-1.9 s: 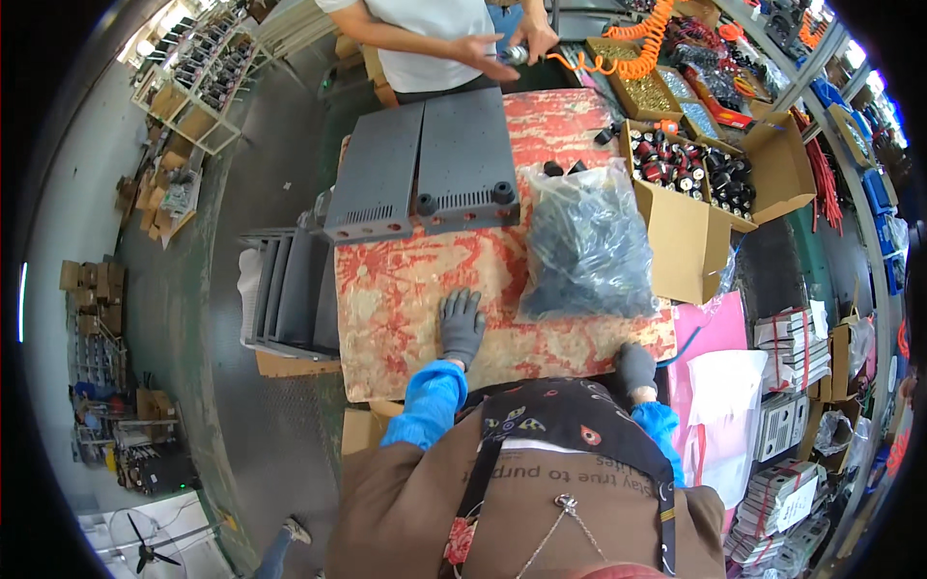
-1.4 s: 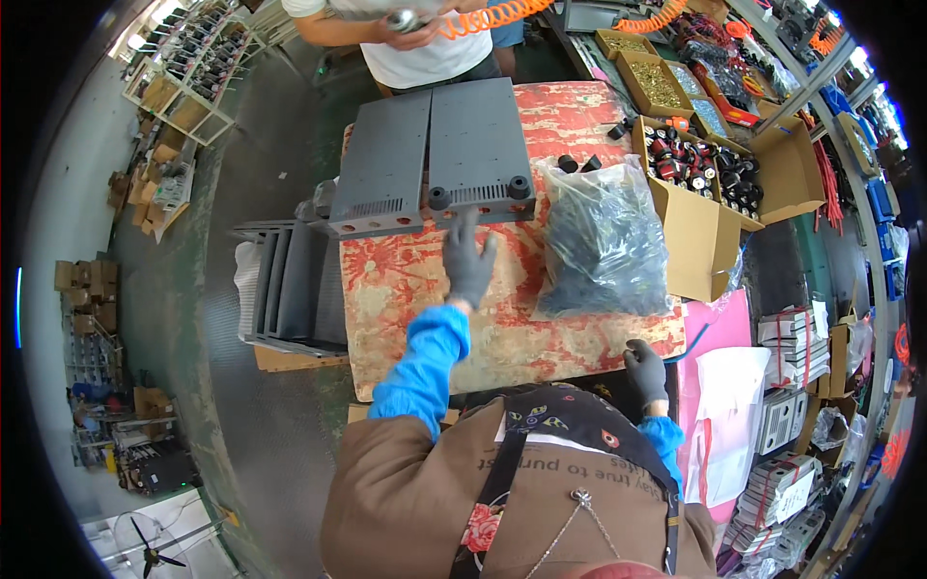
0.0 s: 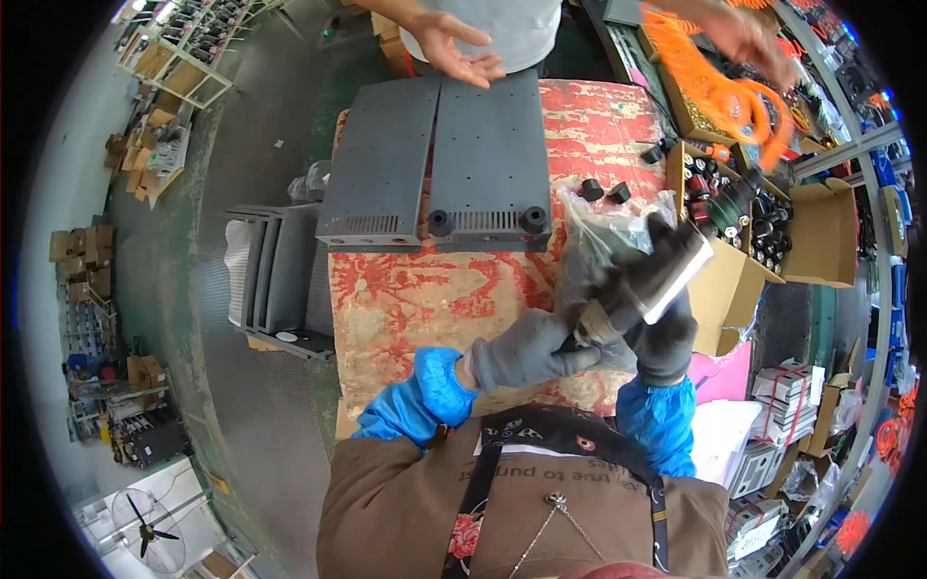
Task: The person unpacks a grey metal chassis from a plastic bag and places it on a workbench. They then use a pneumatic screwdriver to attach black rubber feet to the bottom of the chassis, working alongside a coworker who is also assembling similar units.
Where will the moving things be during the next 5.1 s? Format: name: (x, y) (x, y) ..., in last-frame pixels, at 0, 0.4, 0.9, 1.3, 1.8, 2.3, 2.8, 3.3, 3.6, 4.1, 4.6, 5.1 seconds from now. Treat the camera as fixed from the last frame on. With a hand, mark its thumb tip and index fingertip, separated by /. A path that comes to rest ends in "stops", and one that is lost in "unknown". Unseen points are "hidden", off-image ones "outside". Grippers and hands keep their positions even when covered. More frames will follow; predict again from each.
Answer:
pneumatic screwdriver: (652, 282) (733, 384) (716, 384) (709, 383) (718, 367) (718, 269) (695, 260) (702, 283) (720, 300) (734, 264) (660, 185) (641, 178)
black rubber foot: (533, 220) (533, 220) (533, 220) (533, 220) (533, 220) (533, 220) (533, 220) (533, 220) (533, 220) (504, 187) (541, 220) (543, 221)
small brass screw: hidden hidden hidden hidden hidden (536, 259) (536, 266) (530, 265) (531, 259) (554, 230) (529, 199) (522, 197)
left hand: (597, 368)/(599, 329) (528, 133)/(550, 128) (440, 106)/(464, 96) (486, 102)/(469, 88) (483, 121)/(488, 110) (527, 243)/(540, 235) (515, 262)/(531, 245) (525, 257)/(539, 246) (539, 256)/(539, 227) (522, 208)/(508, 186) (547, 238)/(544, 206) (548, 236)/(543, 209)
right hand: (694, 324)/(653, 232) (739, 431)/(742, 386) (722, 403)/(730, 358) (711, 403)/(723, 355) (711, 389)/(720, 336) (749, 266)/(748, 206) (698, 242)/(703, 196) (692, 289)/(719, 223) (704, 307)/(731, 244) (716, 240)/(735, 196) (602, 161)/(614, 129) (579, 161)/(588, 126)

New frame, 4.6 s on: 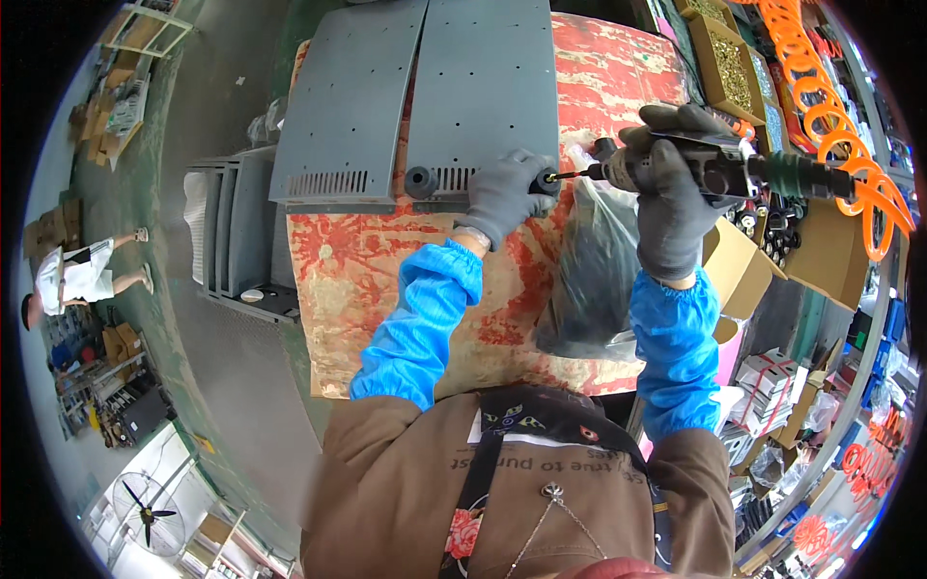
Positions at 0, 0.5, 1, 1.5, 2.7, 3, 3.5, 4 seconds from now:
pneumatic screwdriver: (702, 172) (671, 153) (622, 129) (610, 120) (761, 274) (746, 279) (754, 173) (630, 148)
left hand: (551, 203)/(550, 165) (553, 202)/(550, 169) (550, 201)/(549, 169) (549, 202)/(546, 165) (558, 198)/(540, 153) (537, 209)/(531, 165) (485, 291)/(484, 270) (487, 294)/(486, 274)
right hand: (662, 146)/(684, 108) (629, 138)/(650, 94) (566, 134)/(571, 93) (558, 132)/(562, 94) (727, 251)/(765, 210) (713, 256)/(749, 214) (735, 138)/(736, 102) unknown

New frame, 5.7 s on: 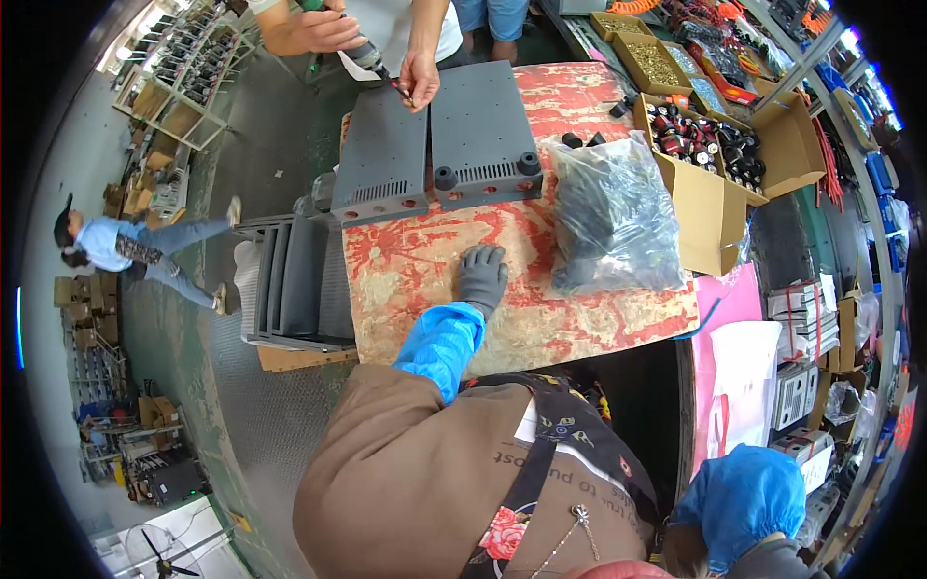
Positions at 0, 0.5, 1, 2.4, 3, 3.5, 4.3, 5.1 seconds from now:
left hand: (505, 267)/(501, 250) (506, 267)/(503, 251) (499, 268)/(497, 253) (507, 267)/(504, 251) (503, 268)/(501, 252) (505, 268)/(503, 252) (505, 269)/(503, 252) (435, 156)/(431, 154)

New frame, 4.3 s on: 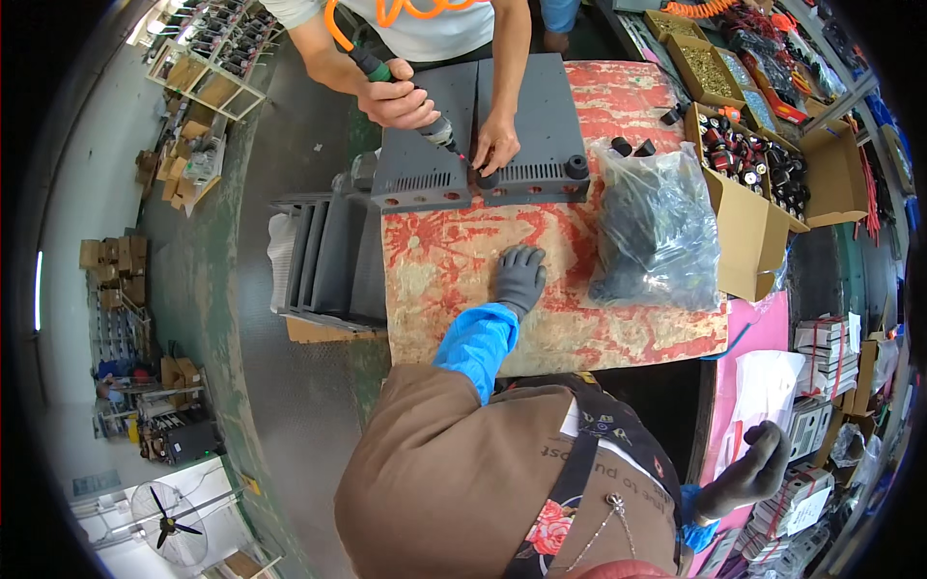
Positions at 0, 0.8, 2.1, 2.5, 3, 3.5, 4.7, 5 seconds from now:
pneumatic screwdriver: hidden hidden (664, 221) (674, 244) (669, 240) (657, 234) (662, 158) (673, 172)
black rubber foot: (487, 178) (487, 178) (490, 175) (503, 192) (496, 152) (501, 163) (492, 153) (492, 153)
small brass screw: hidden hidden hidden hidden hidden hidden (569, 206) (552, 197)
left hand: (542, 270)/(542, 253) (480, 153)/(476, 149) (502, 182)/(488, 153) (480, 178)/(511, 175) (512, 162)/(507, 145) (496, 155)/(496, 149) (556, 199)/(573, 199) (558, 203)/(580, 216)
right hand: (776, 433)/(764, 428) (704, 304)/(697, 306) (687, 219)/(673, 195) (695, 248)/(676, 224) (685, 251)/(670, 219) (669, 243)/(649, 216) (652, 134)/(677, 118) (668, 156)/(691, 131)

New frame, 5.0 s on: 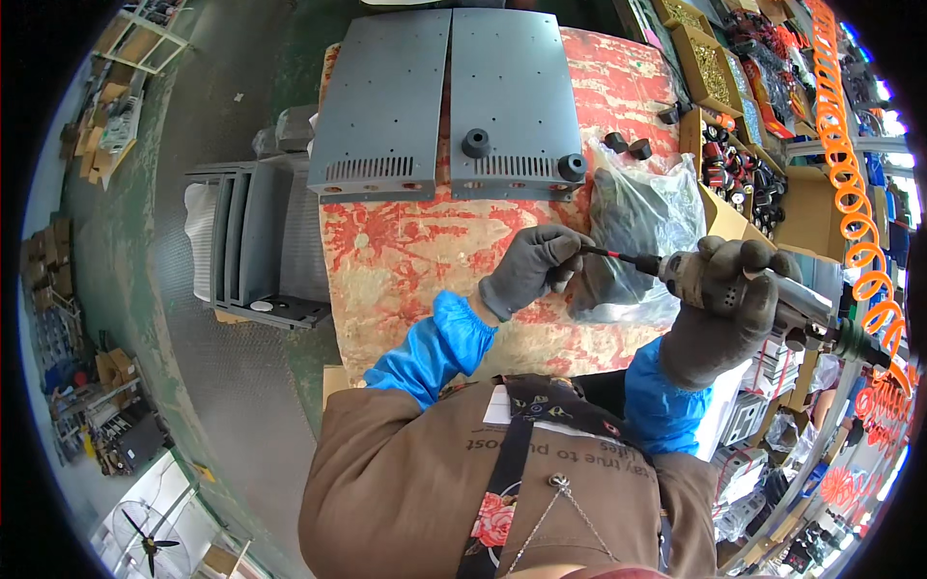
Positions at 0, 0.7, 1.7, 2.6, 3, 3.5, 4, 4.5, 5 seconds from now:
pneumatic screwdriver: (746, 294) (750, 301) (682, 202) (685, 234) (647, 148) (531, 89) (526, 93) (500, 96) (488, 82)
black rubber foot: (475, 143) (475, 143) (479, 179) (460, 163) (463, 162) stops
small brass screw: (579, 248) (566, 211) (510, 158) (538, 190) (492, 129) (431, 138) hidden hidden hidden
left hand: (572, 239)/(588, 250) (536, 222)/(544, 197) (491, 205)/(469, 169) (477, 182)/(451, 153) (483, 182)/(458, 152) stops
right hand: (756, 291)/(771, 245) (759, 336)/(778, 306) (690, 234)/(702, 188) (670, 248)/(696, 208) (612, 155)/(633, 112) (485, 108)/(492, 63) (480, 113)/(485, 70) (450, 124)/(440, 88) (447, 116)/(438, 86)

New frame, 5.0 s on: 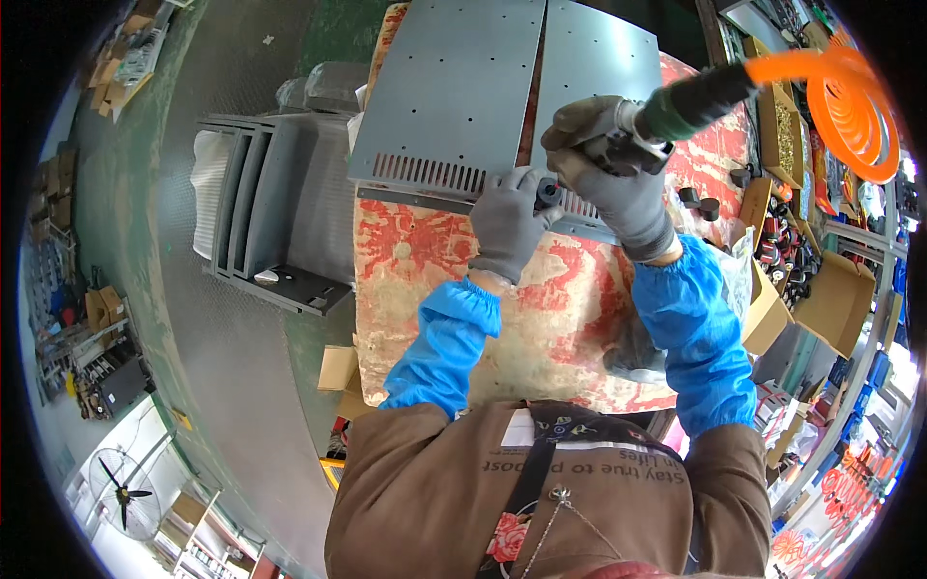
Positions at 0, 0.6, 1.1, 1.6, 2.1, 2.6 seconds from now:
pneumatic screwdriver: (626, 138) (693, 135) (733, 183) (689, 119) (676, 51) hidden
left hand: (555, 213)/(542, 179) (555, 208)/(547, 175) (548, 238)/(517, 188) (525, 309)/(524, 282) (519, 313)/(517, 286) (518, 304)/(514, 275)
right hand: (561, 158)/(563, 119) (617, 145)/(622, 91) (701, 175)/(704, 149) (655, 119)/(669, 109) (649, 81)/(656, 62) (630, 444)/(627, 425)

